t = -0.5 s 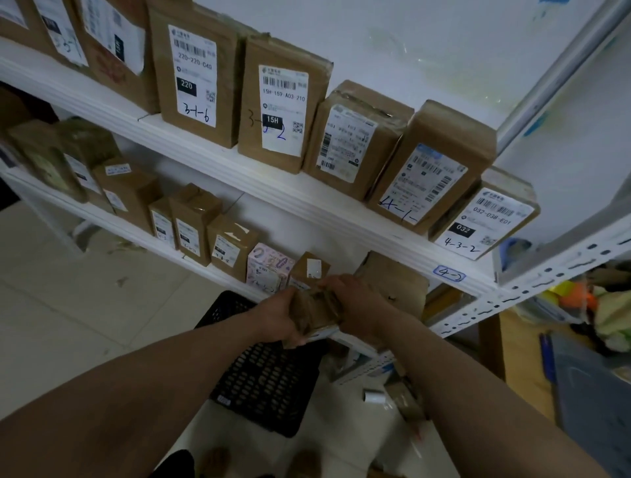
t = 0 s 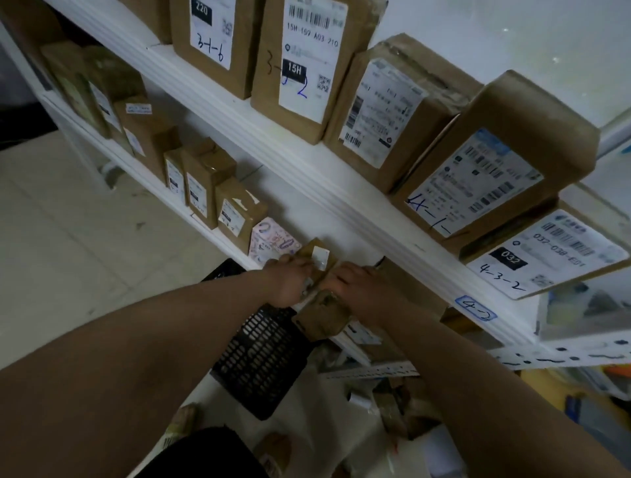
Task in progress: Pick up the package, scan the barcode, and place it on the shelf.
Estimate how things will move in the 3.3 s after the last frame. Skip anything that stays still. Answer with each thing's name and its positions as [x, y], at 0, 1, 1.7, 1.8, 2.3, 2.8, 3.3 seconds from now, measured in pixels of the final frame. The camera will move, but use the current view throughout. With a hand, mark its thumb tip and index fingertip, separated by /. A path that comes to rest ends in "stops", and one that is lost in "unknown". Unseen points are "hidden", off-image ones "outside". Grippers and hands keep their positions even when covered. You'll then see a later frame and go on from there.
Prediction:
small taped brown cardboard box: [322, 315] [333, 330] [330, 307] [332, 302] [334, 288] [331, 294] [334, 287]
left hand: [300, 295]/[312, 265] [295, 294]/[311, 268] [286, 287]/[314, 269] [287, 286]/[313, 268] [291, 288]/[313, 268] [312, 296]/[318, 267] [304, 296]/[320, 268]
right hand: [351, 311]/[323, 283] [364, 324]/[325, 294] [344, 297]/[325, 279] [346, 292]/[329, 274] [344, 283]/[329, 253] [331, 295]/[346, 267] [335, 296]/[343, 281]

